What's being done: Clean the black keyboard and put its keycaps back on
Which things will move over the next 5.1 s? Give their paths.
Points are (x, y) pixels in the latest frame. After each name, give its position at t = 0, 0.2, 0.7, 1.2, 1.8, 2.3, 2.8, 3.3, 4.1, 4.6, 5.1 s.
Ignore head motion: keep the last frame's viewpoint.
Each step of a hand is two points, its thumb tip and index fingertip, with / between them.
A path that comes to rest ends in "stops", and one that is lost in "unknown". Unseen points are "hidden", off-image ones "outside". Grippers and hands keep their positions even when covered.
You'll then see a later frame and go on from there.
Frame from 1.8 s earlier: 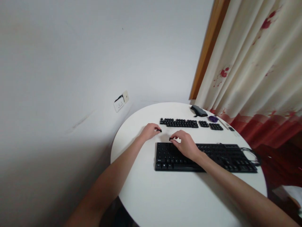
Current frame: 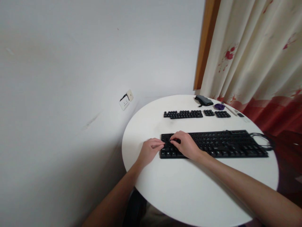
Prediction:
black keycap: (170, 140) (170, 140) (169, 142) (169, 143) (169, 144) (169, 145) (169, 145) (168, 146) (169, 146) (169, 146) hidden
left hand: (163, 145)/(166, 145) (163, 146)/(167, 145) (163, 148)/(169, 146) (161, 146)/(167, 145) (162, 147)/(168, 147) (162, 147)/(168, 147) (162, 147)/(167, 147) (162, 147)/(167, 147) (162, 147)/(168, 147) (162, 147)/(168, 147) (168, 151)/(171, 146)
right hand: (171, 141)/(170, 142) (172, 142)/(170, 143) (171, 144)/(169, 145) (171, 144)/(169, 144) (171, 145)/(169, 146) (171, 146)/(169, 147) (171, 146)/(169, 147) (170, 146)/(168, 148) (171, 147)/(169, 149) (172, 147)/(171, 150) (174, 139)/(174, 142)

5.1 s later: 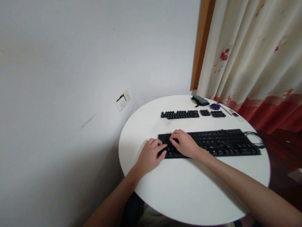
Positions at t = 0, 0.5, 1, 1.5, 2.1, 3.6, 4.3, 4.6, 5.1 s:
black keycap: hidden hidden hidden hidden (168, 119) (168, 125) (170, 141) (171, 143) (171, 145)
black keycap: hidden hidden hidden hidden (175, 121) (176, 137) (176, 140) (175, 140) (174, 143)
left hand: (165, 151)/(168, 146) (164, 149)/(167, 145) (166, 117)/(167, 115) (167, 119)/(168, 116) (168, 120)/(170, 118) (167, 125)/(168, 125) (170, 142)/(170, 141) (170, 144)/(172, 144) (172, 145)/(172, 148)
right hand: (171, 139)/(170, 143) (171, 141)/(169, 144) (174, 138)/(173, 142) (175, 136)/(175, 140) (176, 121)/(173, 120) (177, 139)/(176, 139) (177, 140)/(176, 140) (177, 141)/(176, 141) (175, 144)/(174, 144)

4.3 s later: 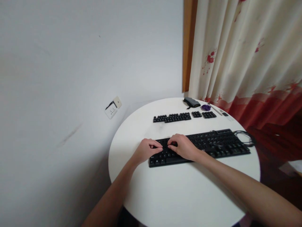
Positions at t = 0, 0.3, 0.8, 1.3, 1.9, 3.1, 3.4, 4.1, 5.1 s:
black keyboard: (198, 147) (198, 147) (198, 147) (198, 147) (198, 147) (198, 147) (198, 147) (197, 147) (192, 148)
black keycap: (168, 146) (168, 146) (167, 149) (166, 151) (166, 152) hidden hidden hidden hidden
left hand: (162, 149)/(162, 148) (162, 150)/(164, 150) (164, 152)/(164, 155) (162, 152)/(164, 155) (154, 150)/(165, 153) (156, 146)/(163, 150) (157, 149)/(164, 154) (167, 160)/(167, 139) (160, 154)/(160, 136)
right hand: (169, 146)/(168, 147) (169, 147)/(168, 147) (168, 150)/(167, 150) (167, 152)/(167, 155) (175, 150)/(165, 154) (174, 146)/(167, 150) (174, 149)/(166, 154) (175, 142)/(168, 145) (176, 141)/(169, 143)

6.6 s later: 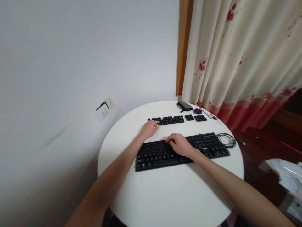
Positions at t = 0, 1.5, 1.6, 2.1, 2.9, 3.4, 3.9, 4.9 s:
black keycap: hidden (158, 128) (157, 129) (159, 134) (158, 152) (159, 153) (159, 153) hidden
black keycap: hidden (162, 130) (162, 131) (164, 140) (161, 152) (161, 153) (161, 154) hidden
left hand: (158, 127)/(159, 123) (158, 129)/(161, 129) (158, 129)/(160, 129) (158, 136)/(159, 135) (158, 155)/(159, 153) (158, 156)/(159, 153) (159, 154)/(159, 155) (156, 142)/(157, 144)
right hand: (171, 142)/(165, 144) (163, 130)/(162, 131) (163, 131)/(162, 132) (166, 140)/(165, 140) (163, 153)/(162, 154) (163, 153)/(162, 155) (163, 154)/(162, 157) (170, 145)/(164, 150)

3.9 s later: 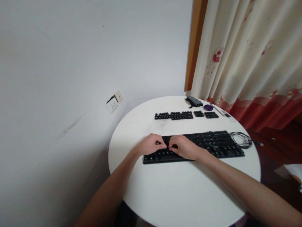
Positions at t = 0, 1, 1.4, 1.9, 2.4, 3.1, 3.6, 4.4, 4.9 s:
black keyboard: (193, 147) (193, 147) (192, 146) (191, 146) (184, 147) stops
left hand: (166, 148)/(166, 149) (164, 136)/(164, 138) (169, 146)/(170, 135) (173, 161)/(176, 136) (163, 163)/(167, 133) (170, 128)/(172, 122) (170, 120)/(173, 116) (171, 123)/(173, 124) (170, 126)/(171, 126)
right hand: (171, 149)/(170, 152) (178, 140)/(172, 144) (180, 136)/(174, 138) (182, 133)/(176, 135) (181, 134)/(176, 136) (183, 133)/(177, 134) (185, 124)/(181, 120) (177, 123)/(176, 123) (175, 126)/(174, 127)

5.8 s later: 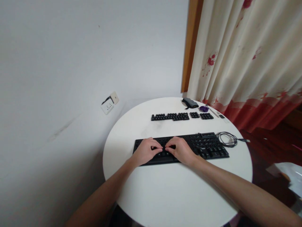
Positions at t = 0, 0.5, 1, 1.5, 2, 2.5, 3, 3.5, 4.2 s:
left hand: (163, 149)/(164, 150) (163, 151)/(164, 152) (162, 150)/(162, 153) (162, 150)/(160, 154) (162, 146)/(163, 152) (163, 145)/(163, 152) (164, 142)/(163, 149) (174, 118)/(176, 116) (173, 123)/(175, 117)
right hand: (166, 149)/(165, 149) (165, 150)/(164, 151) (166, 151)/(165, 153) (167, 152)/(168, 154) (166, 148)/(167, 153) (166, 148)/(167, 154) (168, 145)/(170, 151) (186, 124)/(186, 130) (185, 125)/(183, 122)

